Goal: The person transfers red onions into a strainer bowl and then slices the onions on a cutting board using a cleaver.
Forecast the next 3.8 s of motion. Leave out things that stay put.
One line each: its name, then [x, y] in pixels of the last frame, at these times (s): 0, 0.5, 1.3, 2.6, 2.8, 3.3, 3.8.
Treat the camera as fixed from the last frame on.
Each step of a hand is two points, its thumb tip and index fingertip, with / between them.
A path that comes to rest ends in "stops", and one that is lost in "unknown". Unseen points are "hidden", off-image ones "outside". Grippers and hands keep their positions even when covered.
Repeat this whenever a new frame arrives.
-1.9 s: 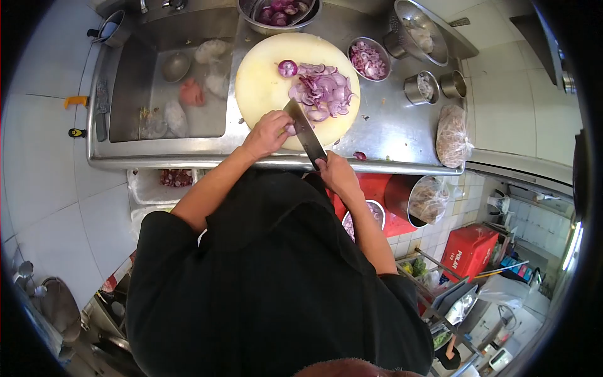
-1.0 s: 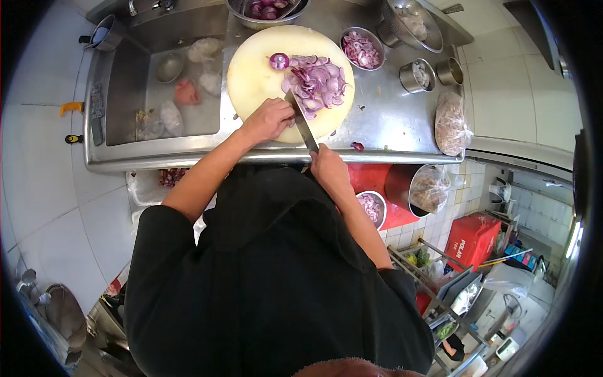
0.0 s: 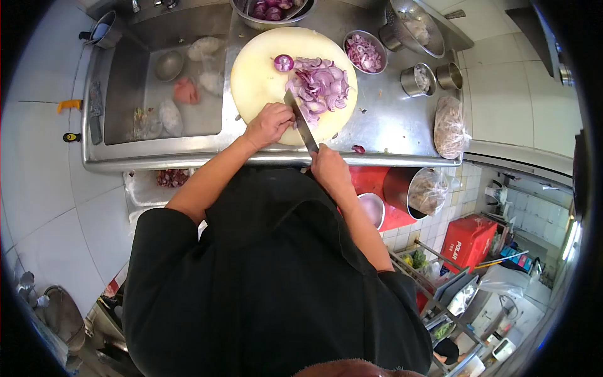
left hand: [290, 123]/[292, 119] [290, 122]/[291, 118] [295, 100]/[296, 92] [284, 129]/[289, 125] stops

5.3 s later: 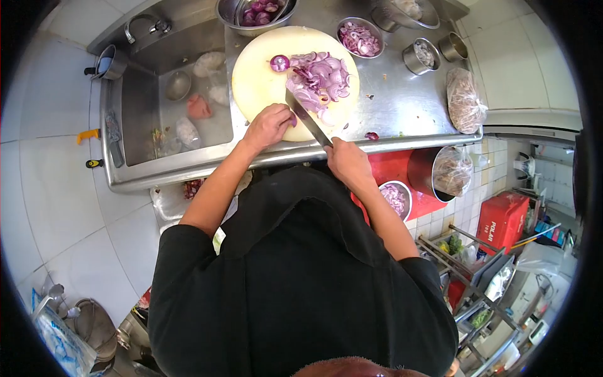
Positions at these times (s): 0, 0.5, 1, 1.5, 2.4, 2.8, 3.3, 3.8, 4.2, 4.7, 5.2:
steel cleaver: [308, 120] [302, 119] [296, 114] [294, 113] [312, 118] [301, 112] [291, 118] [292, 112] [289, 112] stops
peeled red onion: [279, 64] [279, 64] [279, 64] [279, 64] [276, 73] [275, 108] [273, 109] [276, 107] [272, 108] stops
left hand: [291, 122]/[291, 121] [290, 122]/[290, 116] [288, 121]/[289, 116] [288, 119]/[289, 118] [279, 78]/[277, 65] [276, 116]/[273, 96] [271, 115]/[272, 102] [279, 114]/[279, 100] [268, 116]/[269, 108] stops
right hand: [327, 148]/[334, 149] [321, 149]/[329, 150] [314, 144]/[322, 145] [312, 141]/[321, 142] [330, 143]/[337, 142] [315, 145]/[323, 145] [303, 152]/[314, 154] [303, 136]/[313, 139] [299, 142]/[309, 143] [299, 144]/[309, 149] [297, 145]/[308, 148]

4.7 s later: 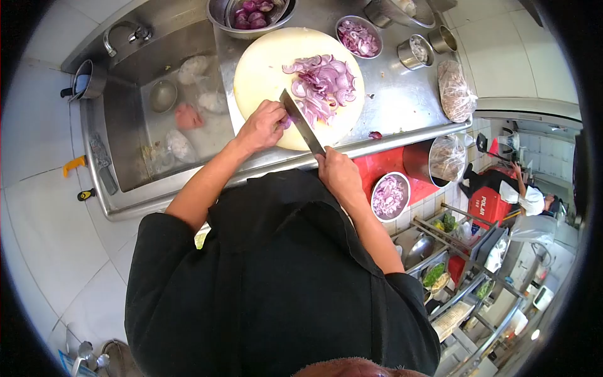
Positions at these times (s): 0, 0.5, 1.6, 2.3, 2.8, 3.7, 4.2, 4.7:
steel cleaver: [302, 123] [301, 123] [310, 117] [305, 126] [297, 123] [296, 118] [293, 137] [292, 133]
red onion half: [299, 89] [299, 89] hidden hidden hidden hidden hidden [301, 104]
left hand: [281, 125]/[282, 122] [280, 126]/[281, 121] [286, 122]/[283, 113] [286, 124]/[288, 122] [287, 124]/[288, 121] [286, 123]/[287, 120] [311, 100]/[299, 91] [303, 110]/[298, 99]
right hand: [317, 155]/[326, 158] [315, 157]/[325, 159] [322, 145]/[331, 147] [318, 161]/[326, 166] [311, 155]/[319, 160] [310, 147]/[319, 151] [302, 156]/[312, 158] [304, 156]/[313, 156]

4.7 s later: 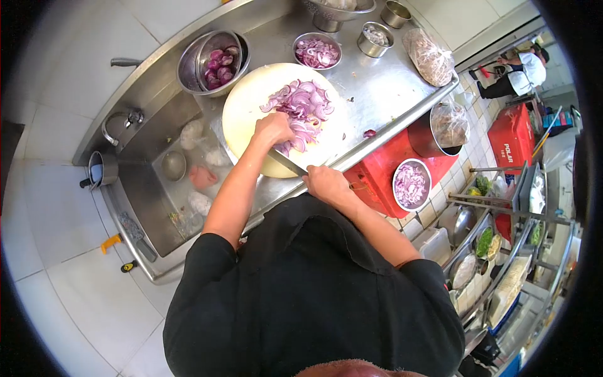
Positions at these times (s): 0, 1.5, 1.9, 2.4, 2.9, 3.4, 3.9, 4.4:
steel cleaver: [286, 162] [293, 149] [290, 151] [293, 152] [297, 145] [291, 148] stops
red onion half: [285, 135] [284, 154] [283, 155] [282, 156] [280, 152] [283, 154] stops
left hand: [290, 139]/[283, 130] [281, 161]/[282, 155] [282, 163]/[282, 157] [281, 162]/[280, 156] [282, 157]/[278, 149] [280, 159]/[282, 154] stops
right hand: [304, 179]/[313, 176] [316, 175]/[325, 175] [312, 175]/[322, 178] [316, 178]/[325, 180] [320, 167]/[328, 163] [312, 174]/[322, 173] [318, 177]/[326, 180] [313, 176]/[322, 179]

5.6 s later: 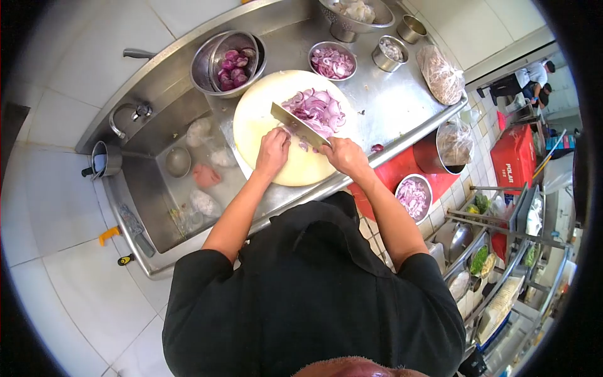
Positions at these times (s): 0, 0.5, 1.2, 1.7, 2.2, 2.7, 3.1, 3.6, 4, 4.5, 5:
steel cleaver: [300, 127] [293, 142] [289, 153] [289, 153] [303, 143] [305, 148] [310, 155] [313, 164] [306, 162] [302, 158] [298, 161]
peeled red onion: hidden hidden hidden hidden [268, 128] [280, 138] [290, 152] [290, 153] [288, 154] [280, 160] [283, 161]
left hand: [289, 143]/[288, 137] [246, 113]/[243, 109] [249, 80]/[238, 80] [247, 75]/[247, 76] [274, 139]/[266, 120] [261, 136]/[257, 115] [289, 157]/[287, 148] [290, 158]/[287, 148] [291, 159]/[288, 150] [284, 167]/[280, 156] [281, 167]/[281, 161]
right hand: [324, 147]/[331, 146] [318, 166]/[327, 168] [314, 172]/[322, 173] [314, 174]/[321, 171] [319, 165]/[326, 164] [321, 171]/[328, 169] [327, 182]/[335, 180] [335, 193]/[342, 190] [325, 191]/[332, 190] [324, 184]/[333, 182] [322, 186]/[329, 184]

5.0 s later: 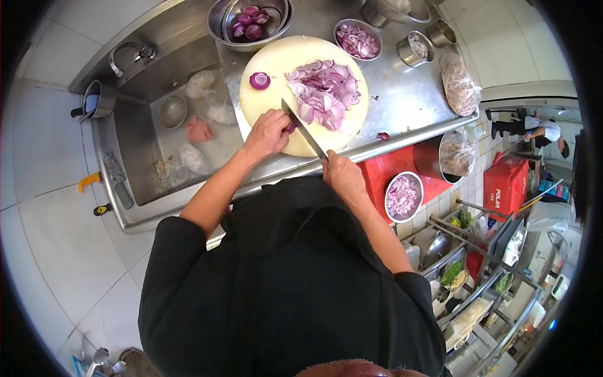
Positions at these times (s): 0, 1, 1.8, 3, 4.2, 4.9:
peeled red onion: [289, 126] [287, 127] [285, 128] [292, 129] [290, 131] [301, 90]
left hand: [284, 133]/[286, 126] [285, 134]/[285, 127] [284, 133]/[284, 127] [291, 134]/[291, 130] [288, 132]/[288, 129] [302, 98]/[300, 89]
right hand: [324, 161]/[332, 161] [323, 165]/[331, 167] [319, 163]/[328, 165] [325, 165]/[332, 167] [330, 172]/[338, 175] [319, 161]/[327, 163]

